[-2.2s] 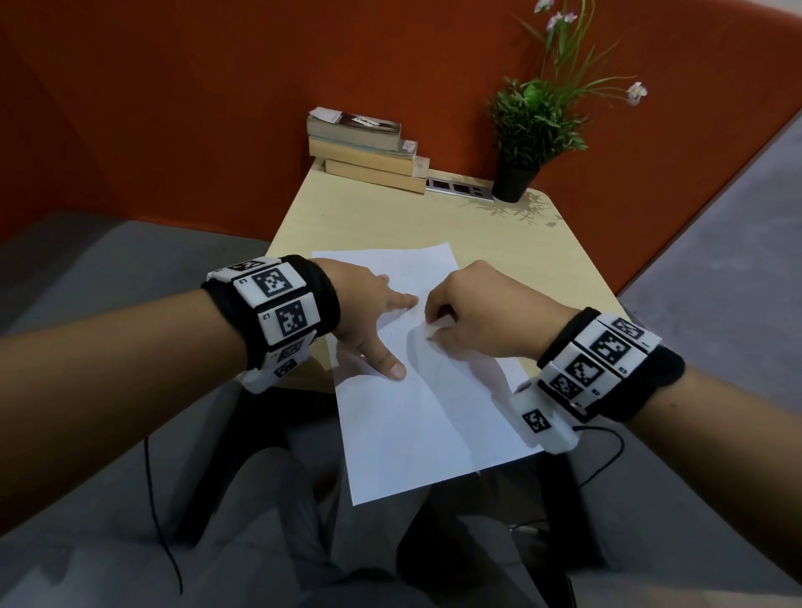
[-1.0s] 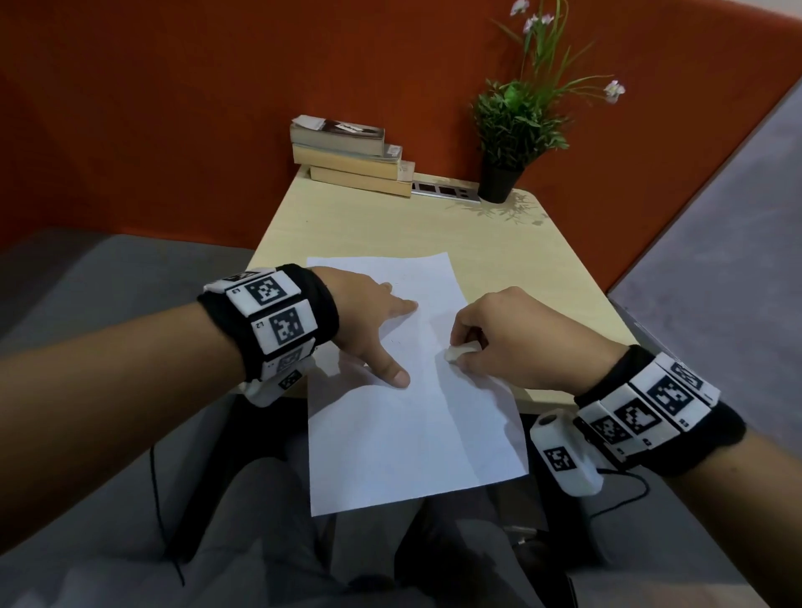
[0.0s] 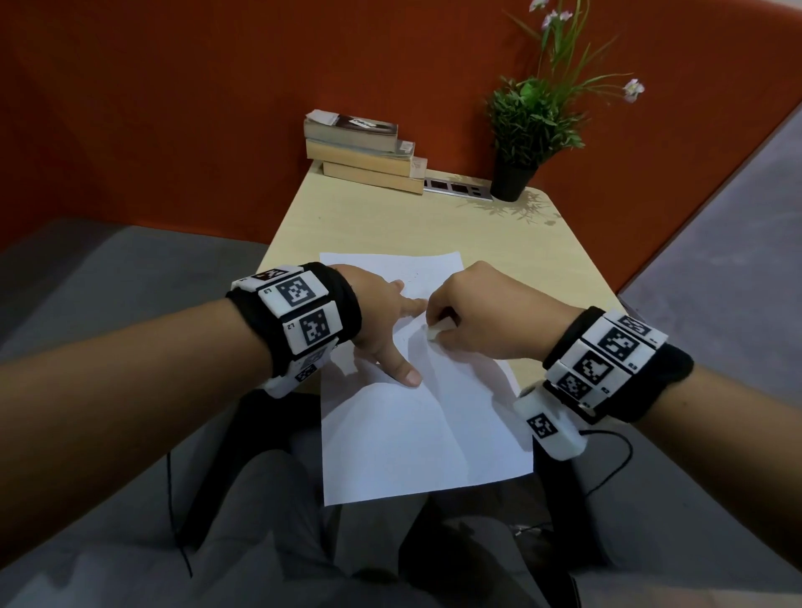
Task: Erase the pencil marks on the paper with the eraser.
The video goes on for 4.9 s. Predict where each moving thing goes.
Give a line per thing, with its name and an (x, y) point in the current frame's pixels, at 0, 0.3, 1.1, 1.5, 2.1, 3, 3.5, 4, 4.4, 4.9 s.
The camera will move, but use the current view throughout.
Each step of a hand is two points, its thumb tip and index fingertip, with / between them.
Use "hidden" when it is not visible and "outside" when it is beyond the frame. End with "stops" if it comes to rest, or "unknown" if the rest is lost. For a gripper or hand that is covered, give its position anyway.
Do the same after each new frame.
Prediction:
small white eraser: (437, 328) (438, 325) (472, 323) (450, 324) (455, 327) (452, 326) (454, 331) (460, 330) (470, 339) (454, 331)
left hand: (421, 384)/(425, 301) (421, 384)/(424, 300) (431, 366)/(440, 294) (431, 368)/(438, 297) (431, 368)/(438, 293) (431, 369)/(435, 293) (431, 369)/(435, 292) (431, 368)/(435, 290) (431, 358)/(425, 277) (410, 378)/(430, 297)
right hand: (445, 335)/(440, 331) (448, 329)/(440, 325) (481, 327)/(468, 323) (460, 326)/(451, 326) (468, 329)/(459, 336) (465, 327)/(470, 337) (462, 337)/(461, 339) (467, 337)/(460, 333) (478, 343)/(468, 341) (463, 334)/(460, 335)

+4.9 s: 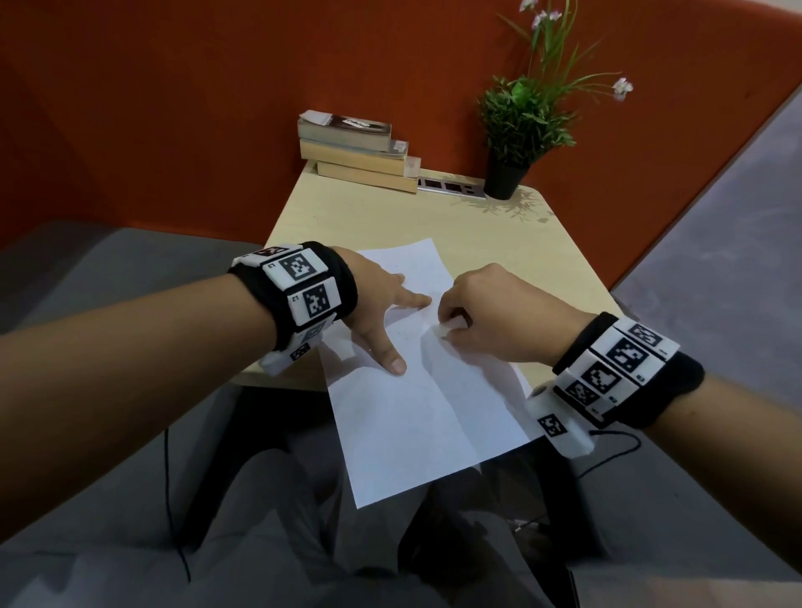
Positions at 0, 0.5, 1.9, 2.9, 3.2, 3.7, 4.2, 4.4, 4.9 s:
small white eraser: (449, 327) (448, 326) (465, 304) (465, 328) (402, 309) (386, 317) (386, 310) (384, 309) (377, 326)
left hand: (405, 373)/(425, 294) (406, 372)/(426, 292) (404, 368)/(427, 281) (369, 356)/(379, 287) (368, 357)/(376, 283) (368, 360)/(375, 285) (369, 358)/(374, 283) (370, 360)/(375, 285) (368, 360)/(371, 290)
right hand: (458, 330)/(455, 331) (454, 328)/(445, 329) (468, 307)/(459, 292) (472, 329)/(461, 329) (416, 310)/(412, 313) (394, 317)/(395, 319) (400, 309)/(404, 315) (398, 310)/(403, 319) (382, 323)/(379, 331)

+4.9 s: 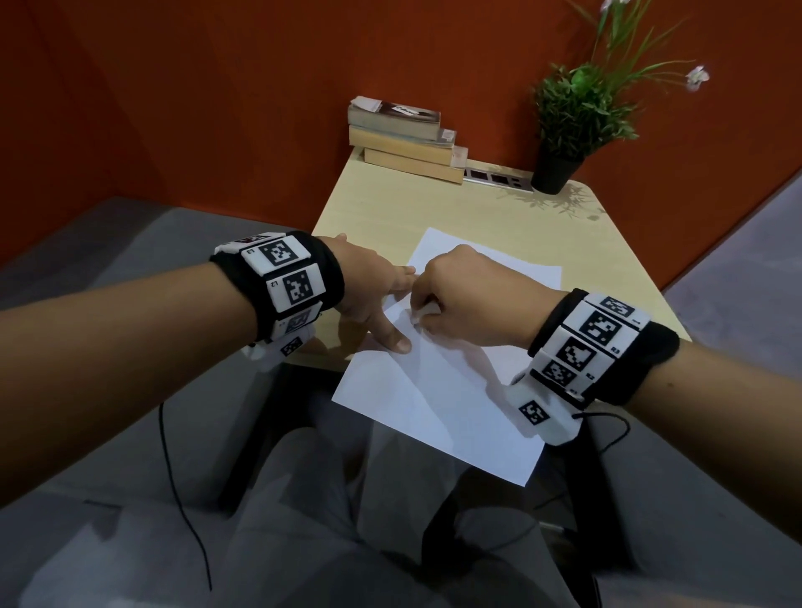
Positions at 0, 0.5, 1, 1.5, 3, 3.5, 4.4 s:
white sheet of paper: (454, 343) (455, 344) (459, 348) (459, 351) (454, 351) (454, 351) (468, 321)
small white eraser: (424, 315) (428, 313) (501, 342) (448, 311) (444, 317) (443, 321) (503, 343)
left hand: (412, 348)/(416, 279) (413, 348)/(420, 273) (416, 330)/(437, 253) (412, 350)/(431, 283) (415, 352)/(428, 279) (414, 352)/(429, 279) (446, 356)/(381, 312)
right hand: (429, 312)/(424, 320) (433, 318)/(432, 320) (502, 349)/(496, 337) (456, 313)/(445, 305) (449, 321)/(439, 322) (454, 320)/(450, 332) (504, 340)/(497, 325)

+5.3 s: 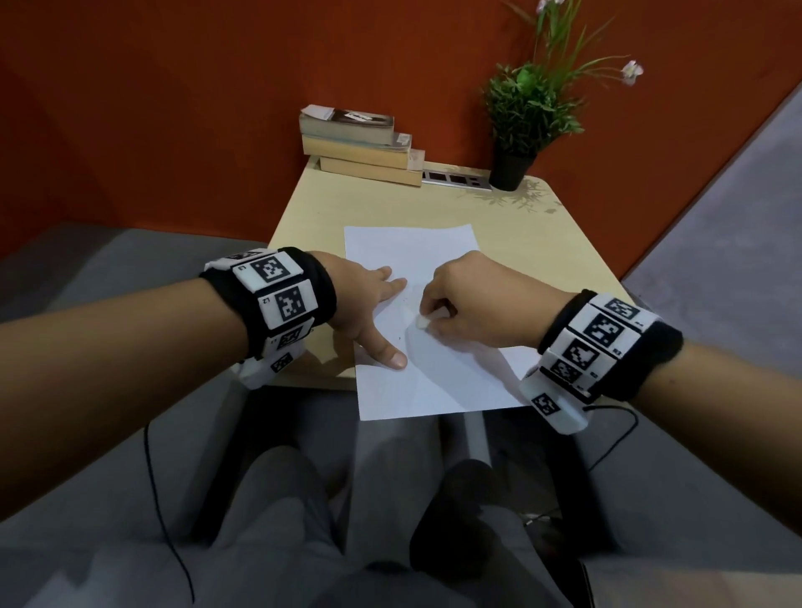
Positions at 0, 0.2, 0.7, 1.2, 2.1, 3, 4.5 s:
small white eraser: (429, 320) (428, 324) (411, 325) (422, 323) (438, 337) (457, 336) (452, 331)
left hand: (405, 365)/(399, 277) (406, 366)/(400, 275) (407, 372)/(400, 277) (408, 372)/(405, 278) (403, 370)/(403, 279) (408, 370)/(403, 276) (427, 371)/(426, 277)
right hand: (435, 322)/(434, 321) (433, 326)/(428, 322) (415, 329)/(413, 322) (426, 325)/(422, 319) (441, 336)/(432, 338) (464, 335)/(458, 340) (461, 329)/(450, 327)

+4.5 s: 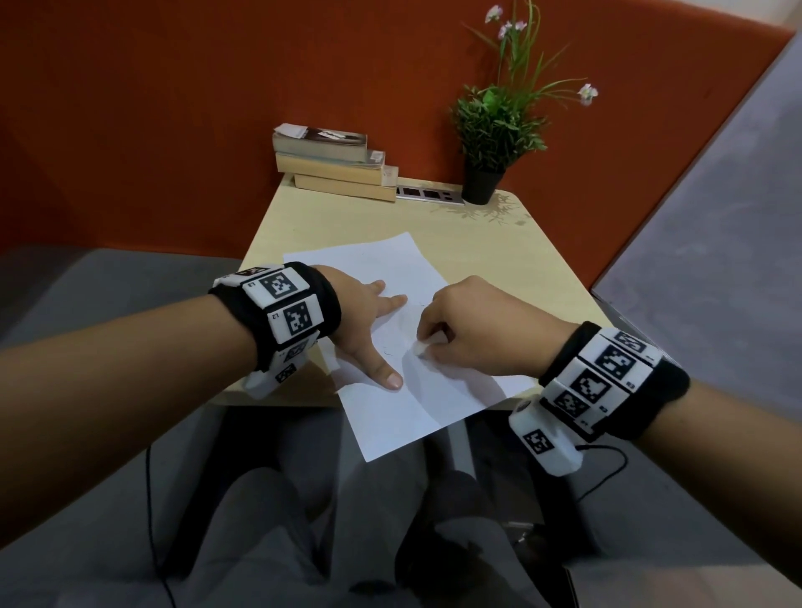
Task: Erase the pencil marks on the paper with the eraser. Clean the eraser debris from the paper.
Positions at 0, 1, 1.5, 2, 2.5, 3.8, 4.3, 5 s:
white sheet of paper: (397, 336) (395, 338) (394, 337) (395, 338) (394, 339) (396, 339) (376, 345) (374, 342)
small white eraser: (426, 345) (424, 343) (427, 329) (425, 351) (429, 336) (426, 327) (466, 331) (473, 319)
left hand: (402, 386)/(401, 293) (399, 380)/(404, 295) (401, 379)/(405, 295) (397, 378)/(394, 284) (399, 378)/(399, 291) (400, 379)/(401, 292) (357, 375)/(396, 260) (324, 250)/(336, 230)
right hand: (435, 343)/(424, 341) (427, 347)/(419, 340) (427, 335)/(423, 327) (426, 356)/(420, 344) (431, 345)/(424, 334) (429, 332)/(422, 328) (467, 336)/(460, 324) (471, 313)/(480, 314)

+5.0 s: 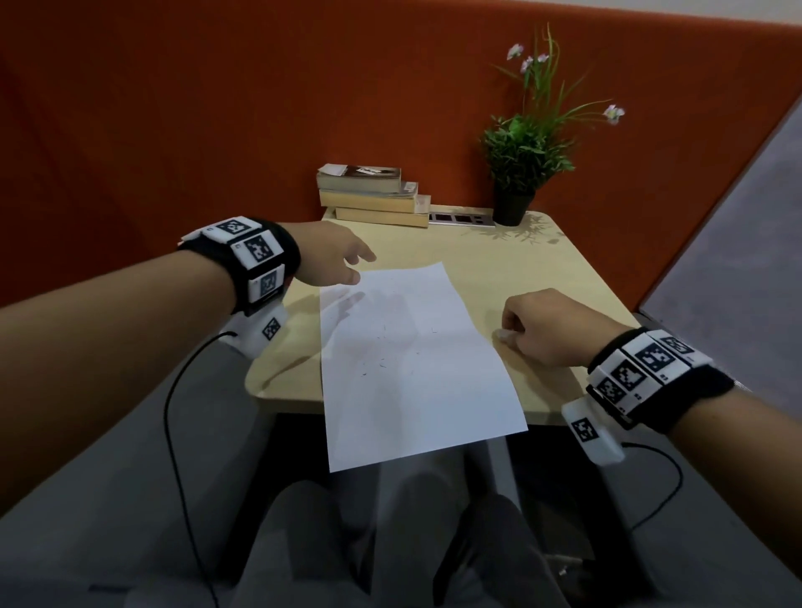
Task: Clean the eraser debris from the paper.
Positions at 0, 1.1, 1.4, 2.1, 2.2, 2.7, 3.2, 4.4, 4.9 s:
white sheet of paper: (406, 359) (404, 360) (414, 371) (432, 404) (437, 409) (460, 446) (480, 507) (506, 528) (517, 552)
left hand: (359, 274)/(371, 255) (373, 294)/(367, 265) (363, 289)/(346, 284) (322, 354)/(330, 350) (324, 362)/(334, 351) (336, 406)/(347, 388) (355, 483)/(385, 469) (456, 486)/(451, 490) (479, 503)/(474, 504)
right hand: (499, 330)/(509, 331) (490, 427)/(460, 411) (517, 417)/(491, 396) (568, 406)/(542, 400) (566, 405)/(546, 400) (589, 446)/(587, 417) (641, 531)/(603, 507) outside/(566, 581) outside

